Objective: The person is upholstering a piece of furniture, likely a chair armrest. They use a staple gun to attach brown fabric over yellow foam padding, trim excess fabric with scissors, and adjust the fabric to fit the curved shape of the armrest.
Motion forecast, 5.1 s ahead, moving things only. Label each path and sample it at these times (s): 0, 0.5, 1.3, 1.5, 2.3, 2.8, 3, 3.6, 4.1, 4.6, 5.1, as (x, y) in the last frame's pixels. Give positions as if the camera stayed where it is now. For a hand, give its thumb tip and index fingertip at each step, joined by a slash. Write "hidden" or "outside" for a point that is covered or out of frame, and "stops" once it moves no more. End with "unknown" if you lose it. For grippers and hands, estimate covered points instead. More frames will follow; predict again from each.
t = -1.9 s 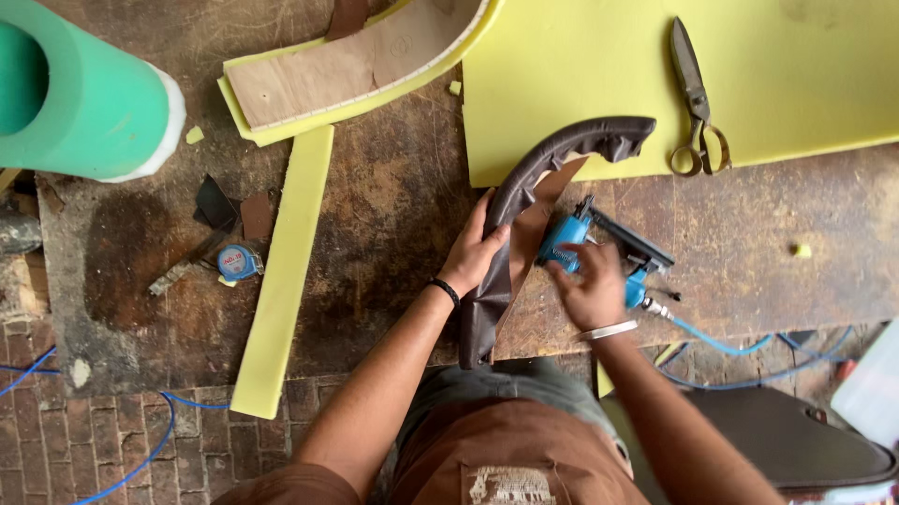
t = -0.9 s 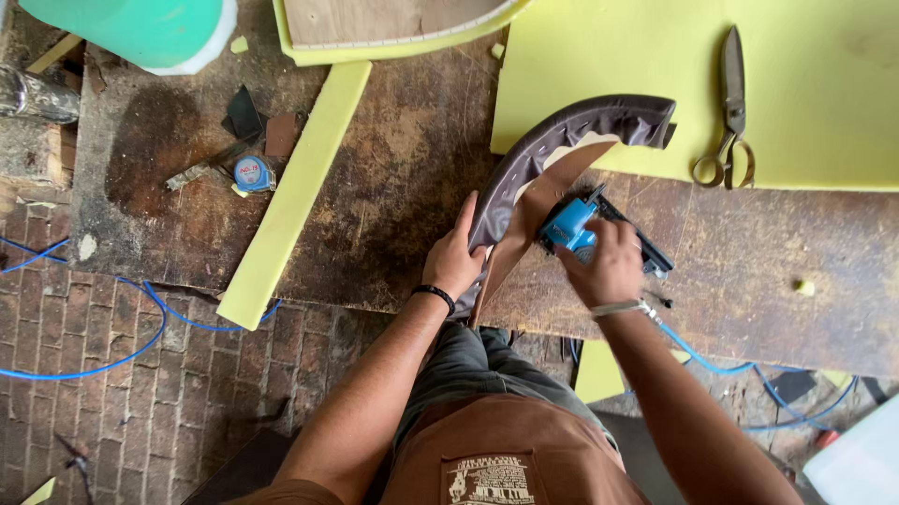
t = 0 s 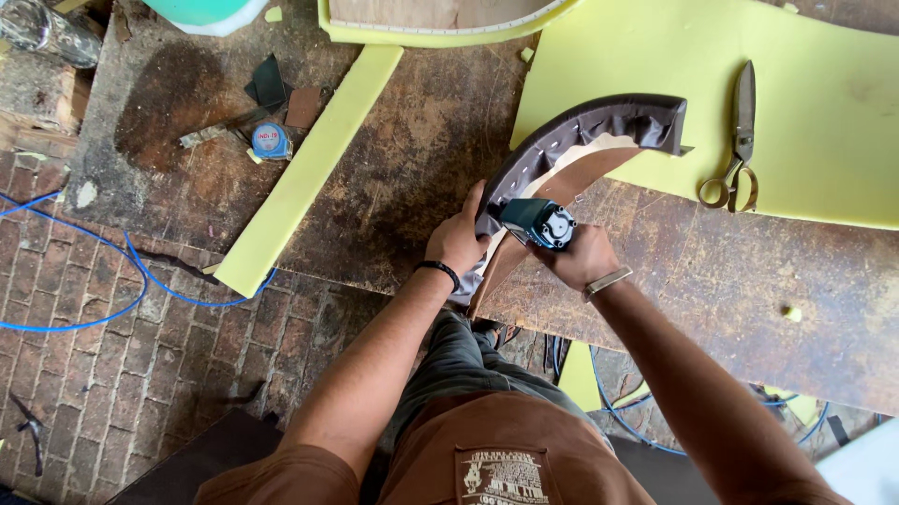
curved armrest covered in brown leather: (541, 161) (537, 165) (546, 158) (545, 154) (551, 171) (560, 112) (570, 107) (570, 96) (586, 101) (605, 99) (602, 93)
blue pneumatic staple gun: (538, 226) (531, 250) (517, 287) (558, 275) (653, 254) (653, 254) (653, 254) (653, 254) (653, 254) (653, 254) (652, 263)
left hand: (487, 241)/(477, 178) (481, 214)/(478, 182) (488, 213)/(483, 180) (489, 215)/(483, 183) (484, 239)/(489, 205) (458, 219)/(444, 162) (464, 216)/(449, 162) (454, 195)/(448, 163) (458, 203)/(461, 175) (471, 181)/(450, 158) (449, 184)/(429, 161)
right hand: (534, 248)/(554, 245) (525, 273)/(547, 270) (520, 306)/(538, 302) (562, 297)/(574, 265) (555, 183)/(565, 170) (538, 117)/(538, 80) (488, 180)/(470, 138) (475, 169)/(472, 193) (469, 192)/(467, 195) (468, 192)/(463, 193) (604, 282)/(660, 247)

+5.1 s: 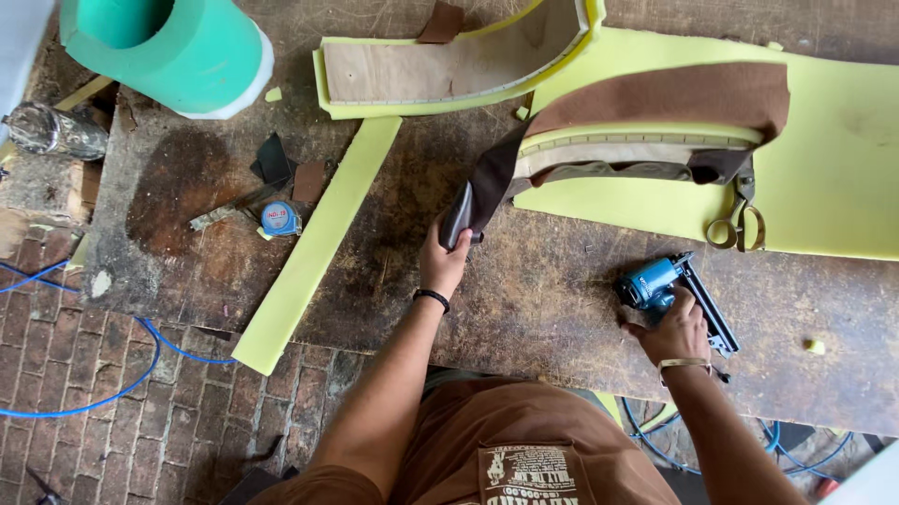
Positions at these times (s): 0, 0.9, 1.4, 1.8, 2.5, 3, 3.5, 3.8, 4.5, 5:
curved armrest covered in brown leather: (611, 140) (612, 130) (620, 157) (611, 124) (609, 200) (614, 205) (624, 186) (611, 188) (598, 175) (601, 176)
blue pneumatic staple gun: (671, 297) (513, 231) (518, 238) (522, 234) (622, 295) (622, 295) (622, 295) (622, 295) (597, 264) (585, 247)
left hand: (468, 230)/(447, 209) (473, 237)/(455, 199) (474, 233)/(457, 197) (476, 233)/(459, 197) (500, 270)/(508, 273) (629, 190)/(661, 145) (587, 218)/(570, 181) (549, 238)/(540, 208) (543, 231)/(528, 207) (543, 239)/(526, 213)
right hand: (625, 317)/(677, 282) (505, 249)/(525, 223) (507, 254)/(525, 239) (508, 250)/(530, 251) (575, 211)/(573, 216) (612, 217)/(597, 227) (587, 225)/(590, 245) (572, 231)/(578, 247) (617, 285)/(619, 247) (600, 269)/(611, 241)

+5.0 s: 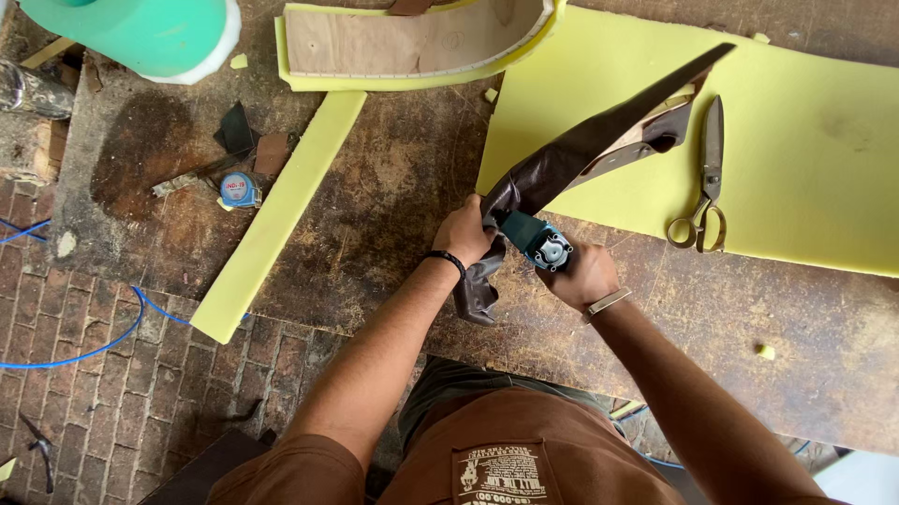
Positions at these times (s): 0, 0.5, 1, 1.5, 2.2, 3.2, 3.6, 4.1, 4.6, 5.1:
curved armrest covered in brown leather: (551, 171) (565, 186) (566, 180) (560, 188) (559, 167) (573, 186) (577, 196) (578, 193) (598, 217) (585, 215)
blue pneumatic staple gun: (538, 243) (608, 283) (608, 283) (608, 283) (519, 245) (520, 246) (511, 257) (510, 257) (539, 259) (448, 167)
left hand: (490, 236)/(475, 208) (521, 229)/(508, 182) (496, 229)/(489, 206) (484, 268)/(470, 237) (463, 244)/(460, 227) (473, 294)/(442, 217) (453, 271)/(448, 228) (447, 275)/(444, 229) (458, 282)/(451, 233) (414, 198)/(380, 131)
right hand: (545, 268)/(561, 238) (545, 276)/(555, 255) (518, 234)/(525, 229) (533, 255)/(544, 240) (519, 267)/(532, 255) (513, 270)/(528, 257) (504, 279)/(521, 267) (500, 276)/(511, 258) (525, 269)/(524, 253) (433, 155)/(425, 155)

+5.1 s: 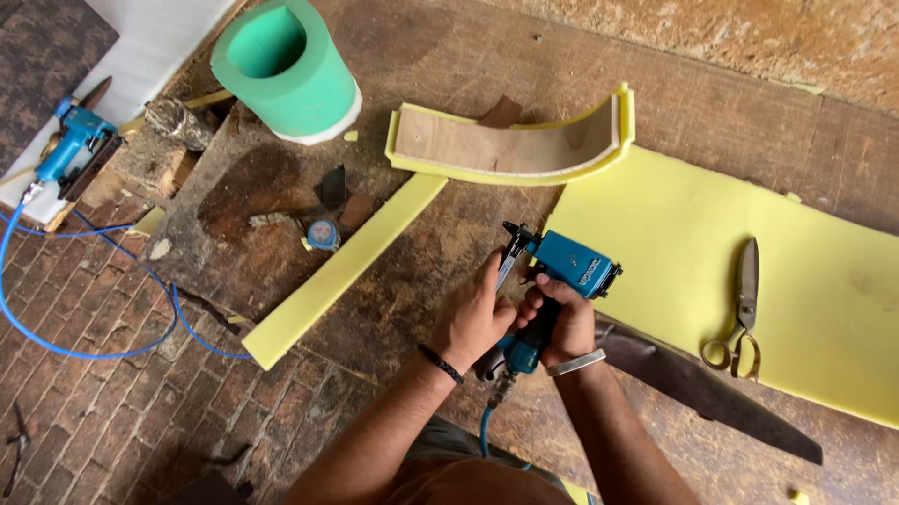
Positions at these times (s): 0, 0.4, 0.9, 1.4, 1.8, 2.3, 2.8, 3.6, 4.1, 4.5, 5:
curved armrest covered in brown leather: (646, 362) (646, 362) (646, 362) (646, 362) (646, 362) (646, 362) (646, 362) (646, 362) (646, 362) (636, 344) (629, 340)
blue pneumatic staple gun: (551, 288) (488, 220) (463, 216) (463, 236) (470, 257) (511, 311) (593, 386) (622, 433) (610, 418) (589, 412) (558, 365)
silver strip of staples: hidden hidden hidden hidden (308, 56) (419, 227) (545, 355) (590, 412) hidden hidden hidden
dark grey strip of staples: hidden hidden hidden hidden (310, 60) (439, 255) (450, 264) stops
left hand: (507, 305)/(494, 246) (445, 240)/(435, 224) (299, 74)/(313, 62) (305, 84)/(311, 90) (306, 57)/(306, 49) (427, 227)/(433, 210) (526, 356)/(527, 345) (563, 425)/(575, 395) (550, 382)/(553, 425) (531, 384)/(507, 338) (494, 343)/(497, 314)
right hand: (541, 276)/(530, 273) (496, 209)/(483, 209) (471, 202)/(461, 204) (475, 223)/(467, 221) (478, 252)/(469, 247) (518, 309)/(506, 299) (604, 388)/(584, 361) (639, 438)/(618, 412) (611, 416)/(586, 388) (574, 415)/(571, 395) (541, 373)/(544, 367)

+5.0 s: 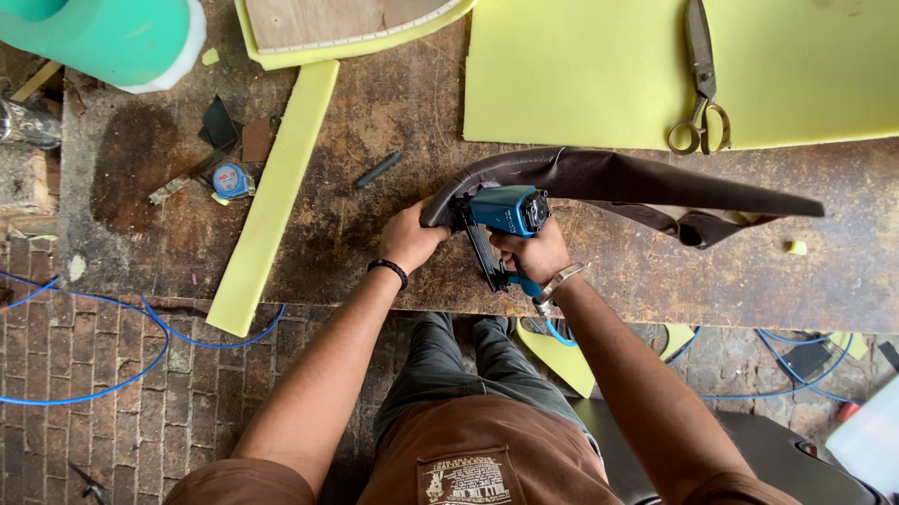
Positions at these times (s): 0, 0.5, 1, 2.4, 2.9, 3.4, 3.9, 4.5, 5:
curved armrest covered in brown leather: (590, 175) (592, 168) (566, 185) (463, 188) (471, 179) (465, 204) (438, 207) (438, 217) (436, 220)
blue pneumatic staple gun: (506, 227) (503, 222) (535, 232) (612, 229) (612, 229) (612, 229) (612, 229) (612, 219) (567, 85)
left hand: (445, 234)/(440, 204) (448, 229)/(440, 219) (433, 246)/(428, 229) (554, 67)/(566, 88) (557, 79)/(560, 96) (562, 75)/(571, 44) (539, 82)/(526, 71) (533, 88)/(514, 70) (528, 85)/(509, 67)
right hand: (494, 243)/(497, 235) (491, 237)/(494, 234) (530, 257)/(551, 252) (551, 81)/(596, 72) (557, 73)/(591, 76) (559, 132)/(551, 143) (542, 110)/(533, 117) (596, 242)/(618, 212) (558, 104)/(582, 82)

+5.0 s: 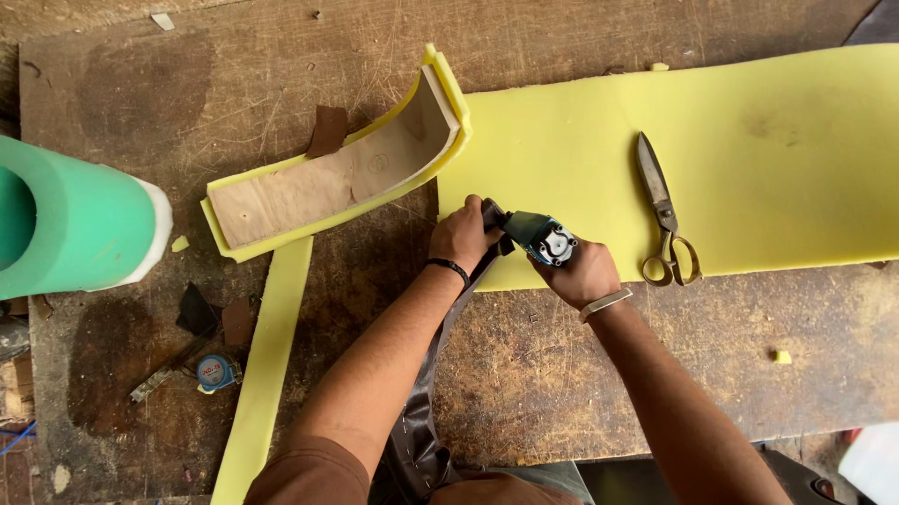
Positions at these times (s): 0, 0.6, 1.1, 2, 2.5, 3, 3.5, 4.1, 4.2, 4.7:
curved armrest covered in brown leather: (428, 358) (431, 355) (464, 329) (496, 324) (480, 337) (446, 351) (454, 347) (439, 349) (439, 346) (445, 339)
blue pneumatic staple gun: (539, 238) (583, 290) (586, 308) (586, 308) (586, 308) (564, 297) (497, 350) (490, 356) (488, 368) (481, 373)
left hand: (500, 230)/(478, 212) (512, 227)/(498, 207) (528, 230)/(532, 198) (482, 317)/(478, 282) (482, 339)/(454, 306) (448, 345)/(429, 306) (457, 342)/(433, 316) (454, 399)/(423, 338) (443, 395)/(419, 338) (444, 387)/(421, 336)
right hand: (534, 258)/(552, 231) (569, 313)/(591, 272) (490, 285)/(476, 309) (510, 286)/(513, 300) (484, 290)/(490, 298) (562, 330)/(581, 290) (512, 374)/(530, 363) (507, 378)/(529, 378) (504, 388)/(522, 382) (504, 391)/(526, 385)

